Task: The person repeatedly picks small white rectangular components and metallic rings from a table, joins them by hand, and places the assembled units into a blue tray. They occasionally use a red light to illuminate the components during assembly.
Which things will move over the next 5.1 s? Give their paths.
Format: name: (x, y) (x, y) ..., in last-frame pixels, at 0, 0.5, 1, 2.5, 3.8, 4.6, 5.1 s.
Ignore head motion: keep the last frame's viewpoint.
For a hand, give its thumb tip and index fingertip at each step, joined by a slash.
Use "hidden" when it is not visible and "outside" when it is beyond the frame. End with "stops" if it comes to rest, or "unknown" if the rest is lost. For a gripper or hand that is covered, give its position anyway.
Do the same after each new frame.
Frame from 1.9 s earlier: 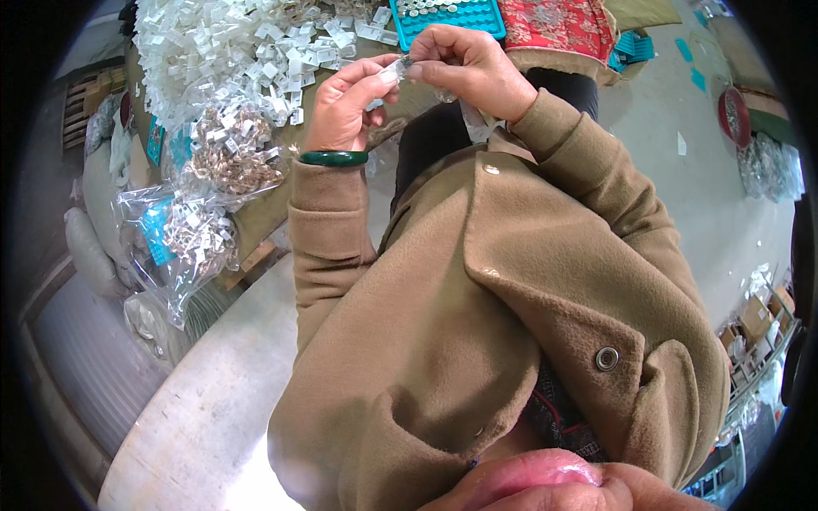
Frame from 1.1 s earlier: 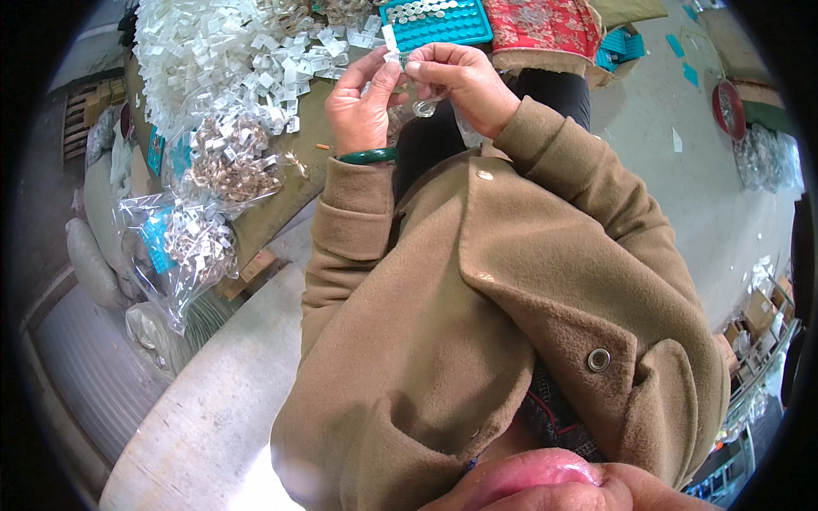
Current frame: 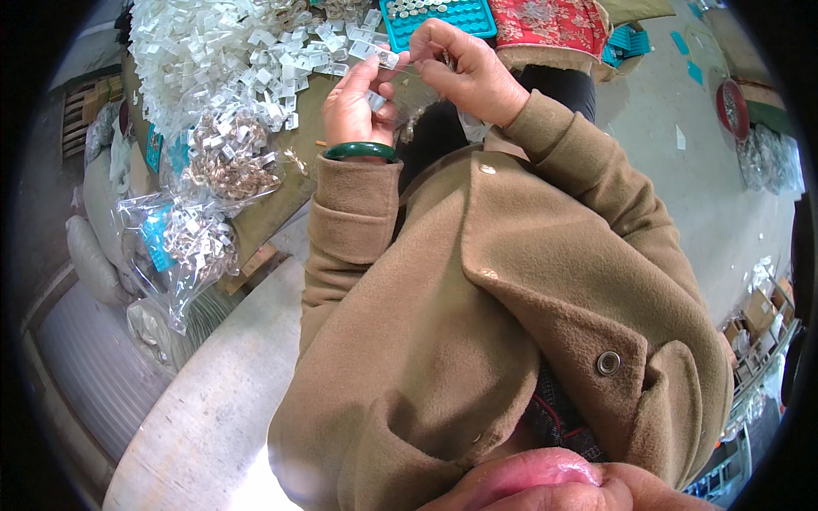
small white plastic battery case: (380, 56) (394, 54) (416, 50) (425, 40) (435, 28) (434, 36) (438, 50)
coiled copper wire LED string: (421, 98) (429, 89) (457, 85) (450, 81) (465, 71) (459, 81) (470, 85)
assembled LED string with white case: (374, 101) (388, 98) (411, 94) (411, 93) (423, 85) (424, 98) (424, 95)
left hand: (371, 57)/(379, 48) (383, 54)/(400, 52) (417, 62)/(424, 53) (424, 56)/(424, 44) (435, 45)/(438, 39) (428, 54)/(431, 43) (419, 54)/(431, 48)
right hand: (419, 66)/(412, 59) (442, 59)/(440, 44) (443, 9)/(442, 3) (440, 50)/(438, 42) (451, 34)/(450, 22) (439, 35)/(440, 22) (438, 36)/(422, 44)

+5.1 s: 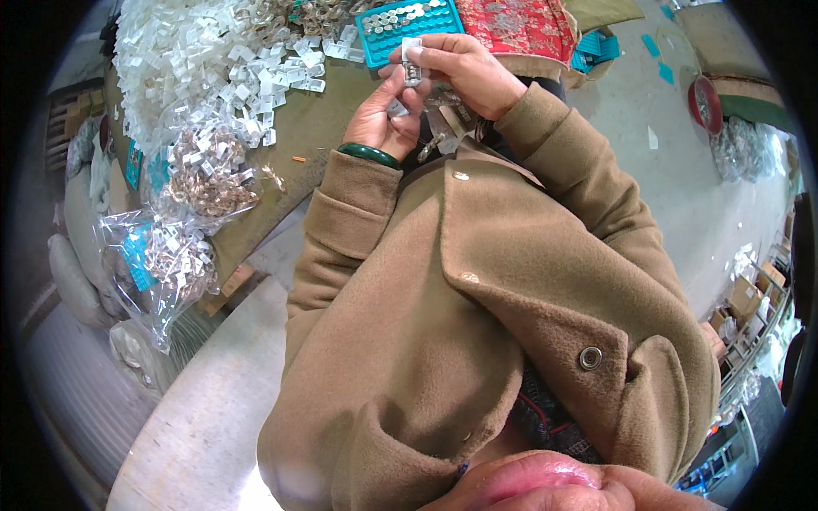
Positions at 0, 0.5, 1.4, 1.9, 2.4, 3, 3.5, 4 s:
small white plastic battery case: (412, 64) (403, 64) (438, 64) (432, 68) (432, 73) (461, 34) (472, 26) (456, 33)
coiled copper wire LED string: (442, 97) (449, 123) (435, 122) (432, 121) (433, 125) (477, 88) (484, 87) (470, 86)
assembled LED string with white case: (397, 109) (397, 110) (422, 106) hidden hidden (440, 73) (451, 66) (434, 70)
left hand: (393, 69)/(405, 62) (379, 60)/(402, 64) (432, 63)/(450, 68) (425, 66)/(442, 69) (425, 71)/(441, 72) (444, 30)/(465, 32) (452, 17)/(469, 21) (440, 25)/(451, 29)
right hand: (411, 50)/(396, 59) (411, 86)/(390, 53) (518, 27)/(517, 19) (483, 28)/(482, 24) (487, 23)/(491, 17) (507, 14)/(498, 8) (484, 17)/(477, 13) (474, 25)/(469, 27)

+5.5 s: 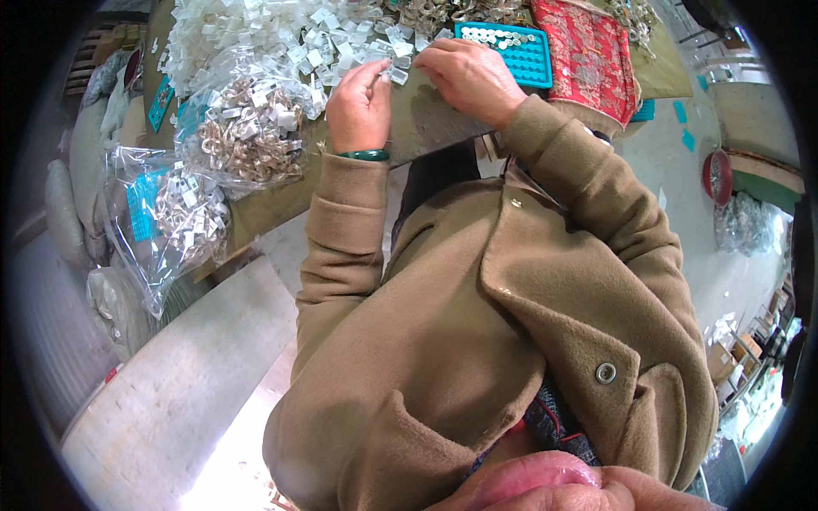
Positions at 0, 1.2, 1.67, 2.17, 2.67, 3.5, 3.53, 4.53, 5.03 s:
coiled copper wire LED string: hidden hidden hidden (381, 2) (409, 70) (464, 115) (465, 114) (481, 111) (466, 150)
left hand: (386, 76)/(386, 61) (375, 87)/(354, 67) (391, 96)/(384, 77) (372, 121)/(379, 108) (408, 83)/(393, 51) (458, 91)/(461, 88) (458, 90)/(460, 87) (383, 107)/(377, 95) (349, 102)/(348, 98)
right hand: (432, 69)/(424, 64) (448, 41)/(451, 43) (398, 2)/(397, 1) (387, 0)/outside (427, 64)/(408, 49) (487, 77)/(481, 66) (483, 80)/(478, 71) (477, 85)/(477, 87) (444, 112)/(447, 111)

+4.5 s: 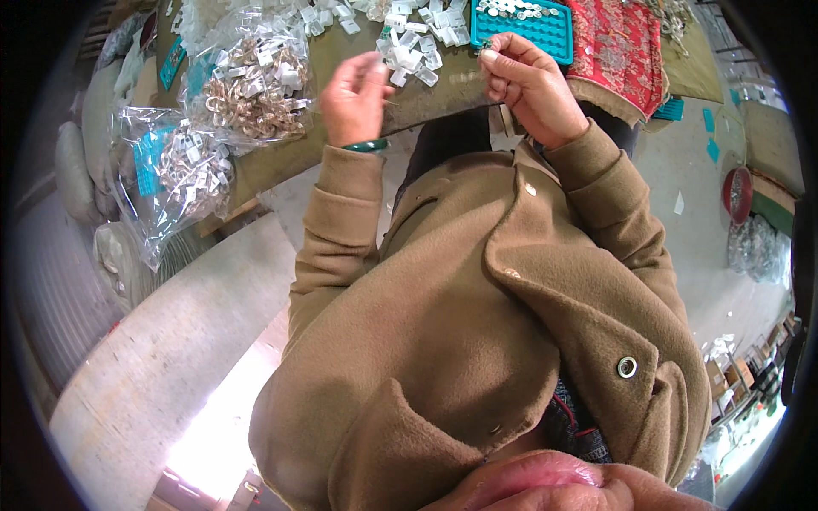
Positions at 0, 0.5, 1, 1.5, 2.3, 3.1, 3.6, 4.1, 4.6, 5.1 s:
small white plastic battery case: hidden (360, 57) (446, 49) (457, 33) (455, 57) (452, 47) (484, 45) (508, 34) (513, 26) (521, 31)
coiled copper wire LED string: (491, 79) (473, 119) (475, 131) (496, 125) (501, 98) (503, 101) (524, 82) (528, 92) (526, 84) (521, 92)
left hand: (391, 70)/(387, 57) (357, 63)/(358, 59) (435, 64)/(435, 39) (450, 59)/(445, 31) (437, 48)/(443, 47) (429, 43)/(446, 41) (483, 60)/(487, 54) (500, 46)/(506, 43) (502, 37)/(508, 33) (513, 46)/(511, 34)
right hand: (489, 53)/(489, 55) (452, 78)/(455, 77) (471, 57)/(467, 58) (473, 65)/(469, 61) (483, 65)/(478, 49) (485, 65)/(489, 59) (566, 21)/(568, 16) (552, 14)/(554, 6) (548, 24)/(553, 16) (525, 50)/(532, 43)

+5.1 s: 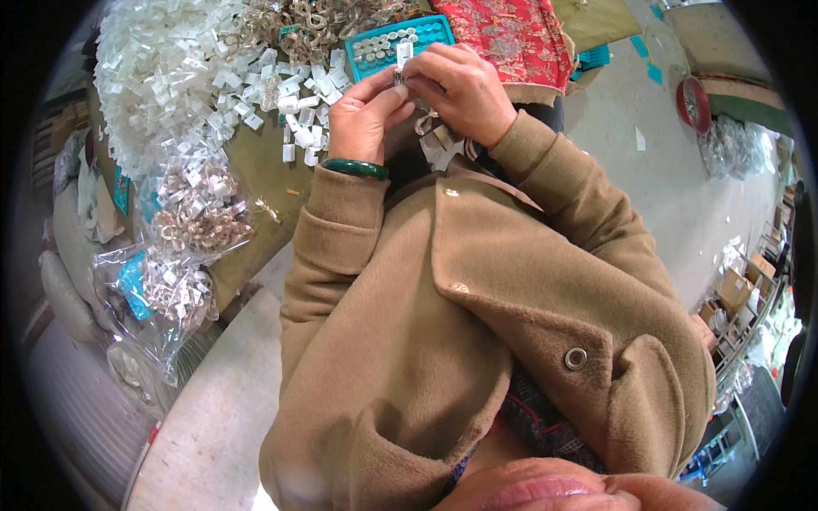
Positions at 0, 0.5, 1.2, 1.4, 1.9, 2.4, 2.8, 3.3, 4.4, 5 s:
small white plastic battery case: (404, 63) (387, 70) (397, 69) (394, 71) (401, 77) (411, 89) (409, 93) (431, 109) (430, 97) (424, 94)
coiled copper wire LED string: (426, 124) (430, 109) (428, 127) (422, 126) (440, 134) (438, 138) (434, 133) (454, 150) (428, 161) (444, 158)
left hand: (400, 83)/(397, 68) (379, 78)/(384, 79) (400, 90)/(404, 78) (398, 92)/(400, 77) (400, 97)/(406, 83) (387, 97)/(396, 89) (383, 88)/(396, 87) (413, 101)/(427, 105) (415, 94)/(437, 94) (397, 93)/(421, 91)
right hand: (411, 84)/(414, 75) (424, 33)/(417, 26) (414, 79)/(410, 67) (413, 85)/(407, 80) (408, 80)/(407, 71) (412, 78)/(393, 82) (426, 96)/(397, 77) (441, 122)/(432, 101) (479, 45)/(472, 34) (441, 83)/(432, 78)

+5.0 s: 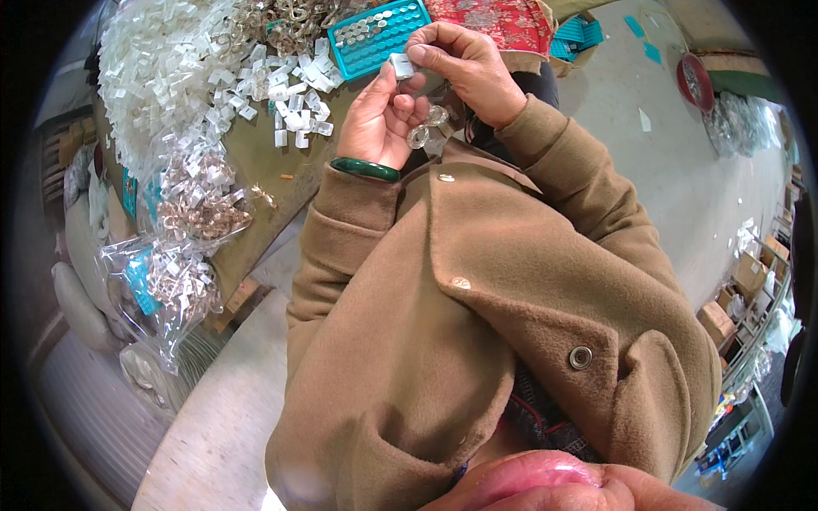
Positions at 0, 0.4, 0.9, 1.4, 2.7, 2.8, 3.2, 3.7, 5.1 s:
small white plastic battery case: (401, 66) (392, 69) (382, 79) (363, 100) hidden hidden (300, 172) hidden (300, 168)
coiled copper wire LED string: (427, 126) (426, 126) (402, 131) (377, 152) (288, 183) (296, 181) (331, 181) hidden (340, 184)
coiled copper wire LED string: hidden hidden hidden hidden (270, 120) (281, 122) (311, 139) (344, 134) (342, 153)
left hand: (376, 69)/(399, 65) (371, 72)/(397, 67) (368, 74)/(382, 77) (357, 99)/(365, 100) (260, 135)/(260, 116) (270, 132)/(277, 121) (299, 133)/(303, 129) (330, 128)/(331, 126) (280, 145)/(287, 129)
right hand: (415, 53)/(407, 51) (404, 54)/(400, 54) (392, 70)/(390, 70) (375, 94)/(369, 89) (281, 119)/(265, 114) (290, 117)/(273, 115) (313, 111)/(298, 108) (333, 116)/(331, 112) (307, 123)/(309, 126)

